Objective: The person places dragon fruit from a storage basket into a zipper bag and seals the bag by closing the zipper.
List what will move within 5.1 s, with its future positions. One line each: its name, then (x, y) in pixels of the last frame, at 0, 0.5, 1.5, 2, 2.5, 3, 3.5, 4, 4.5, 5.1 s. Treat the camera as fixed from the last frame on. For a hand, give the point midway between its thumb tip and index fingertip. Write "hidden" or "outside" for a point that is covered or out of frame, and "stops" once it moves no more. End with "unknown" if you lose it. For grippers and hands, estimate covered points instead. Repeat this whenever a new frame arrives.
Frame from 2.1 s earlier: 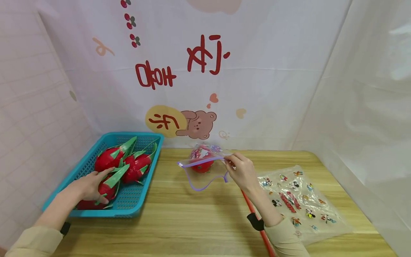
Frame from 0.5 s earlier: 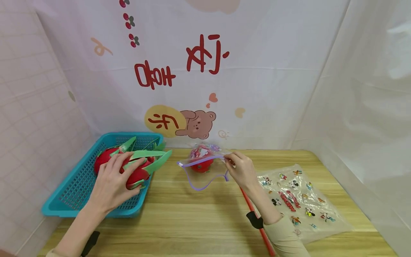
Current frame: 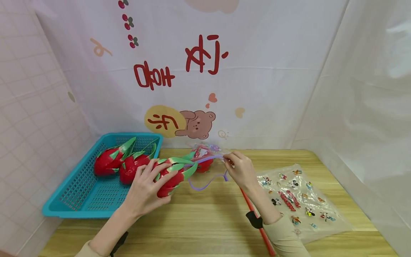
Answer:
red dragon fruit with green leaves: (168, 178) (188, 185) (198, 180) (202, 179) (202, 178) (206, 177) (207, 175) (210, 175) (211, 174) (209, 170)
clear bag with purple zipper: (207, 163) (205, 158) (204, 155) (204, 155) (207, 156) stops
left hand: (173, 184) (191, 194) (203, 189) (208, 189) (209, 187) (209, 182) (212, 179) (214, 180) (216, 177) (214, 169)
right hand: (225, 159) (224, 160) (220, 163) (218, 162) (217, 165) (221, 172) (222, 171) stops

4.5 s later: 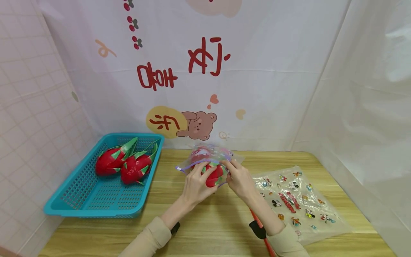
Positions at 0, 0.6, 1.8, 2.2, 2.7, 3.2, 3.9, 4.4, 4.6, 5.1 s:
red dragon fruit with green leaves: (213, 174) (210, 170) (216, 178) (216, 176) (217, 174) (217, 173) (216, 169) stops
left hand: (217, 177) (215, 169) (220, 191) (219, 186) (222, 184) (222, 184) (224, 181) (224, 181) (225, 180) (226, 178)

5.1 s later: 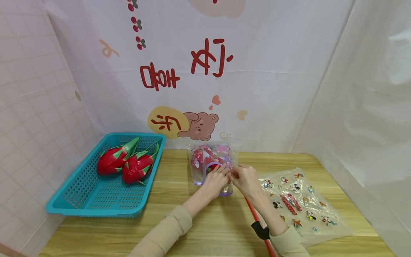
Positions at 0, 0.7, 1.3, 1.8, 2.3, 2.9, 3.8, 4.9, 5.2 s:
red dragon fruit with green leaves: (218, 168) (222, 170) (222, 168) (223, 167) (224, 167) (224, 167) (227, 168) stops
left hand: (227, 179) (227, 175) (231, 176) (232, 175) (233, 176) (231, 177) (202, 184) (186, 181) (184, 175)
right hand: (232, 176) (236, 173) (236, 171) (237, 173) (238, 173) (238, 175) (242, 182) (253, 178) (254, 170)

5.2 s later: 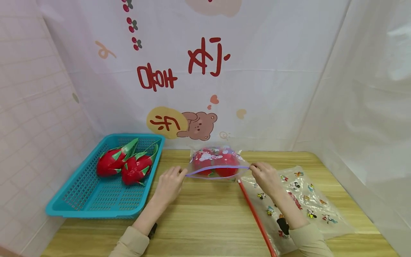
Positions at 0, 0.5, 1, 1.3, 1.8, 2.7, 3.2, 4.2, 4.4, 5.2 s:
red dragon fruit with green leaves: (226, 166) (228, 166) (227, 176) stops
clear bag with purple zipper: (216, 162) (217, 164) (218, 170) (218, 172) (219, 171) (218, 169) (217, 169) (217, 170) stops
left hand: (183, 175) (184, 175) (188, 179) (189, 181) (189, 181) (182, 184) (180, 184) (179, 184) (179, 184) (154, 177)
right hand: (253, 169) (256, 169) (257, 180) (247, 179) (192, 183) (218, 185) (238, 186) (256, 186) (254, 187) (217, 178)

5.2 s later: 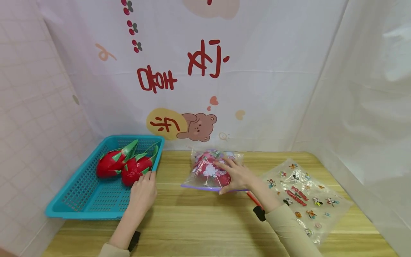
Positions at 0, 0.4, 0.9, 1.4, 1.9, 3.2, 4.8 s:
red dragon fruit with green leaves: (225, 176) (223, 175) (224, 174) (223, 171) (232, 166) (276, 163) (283, 167)
clear bag with purple zipper: (215, 172) (214, 171) (215, 171) (215, 169) (222, 166) (266, 161) (274, 166)
right hand: (217, 178) (216, 180) (216, 180) (217, 177) (227, 173) (273, 167) unknown

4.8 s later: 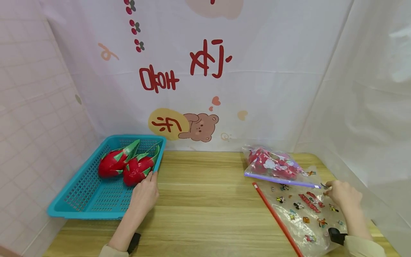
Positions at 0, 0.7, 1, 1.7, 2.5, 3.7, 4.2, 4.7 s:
Mickey bag with red zipper: hidden (337, 177) (342, 147) (272, 149) (223, 171) (220, 180) (219, 180) (217, 184)

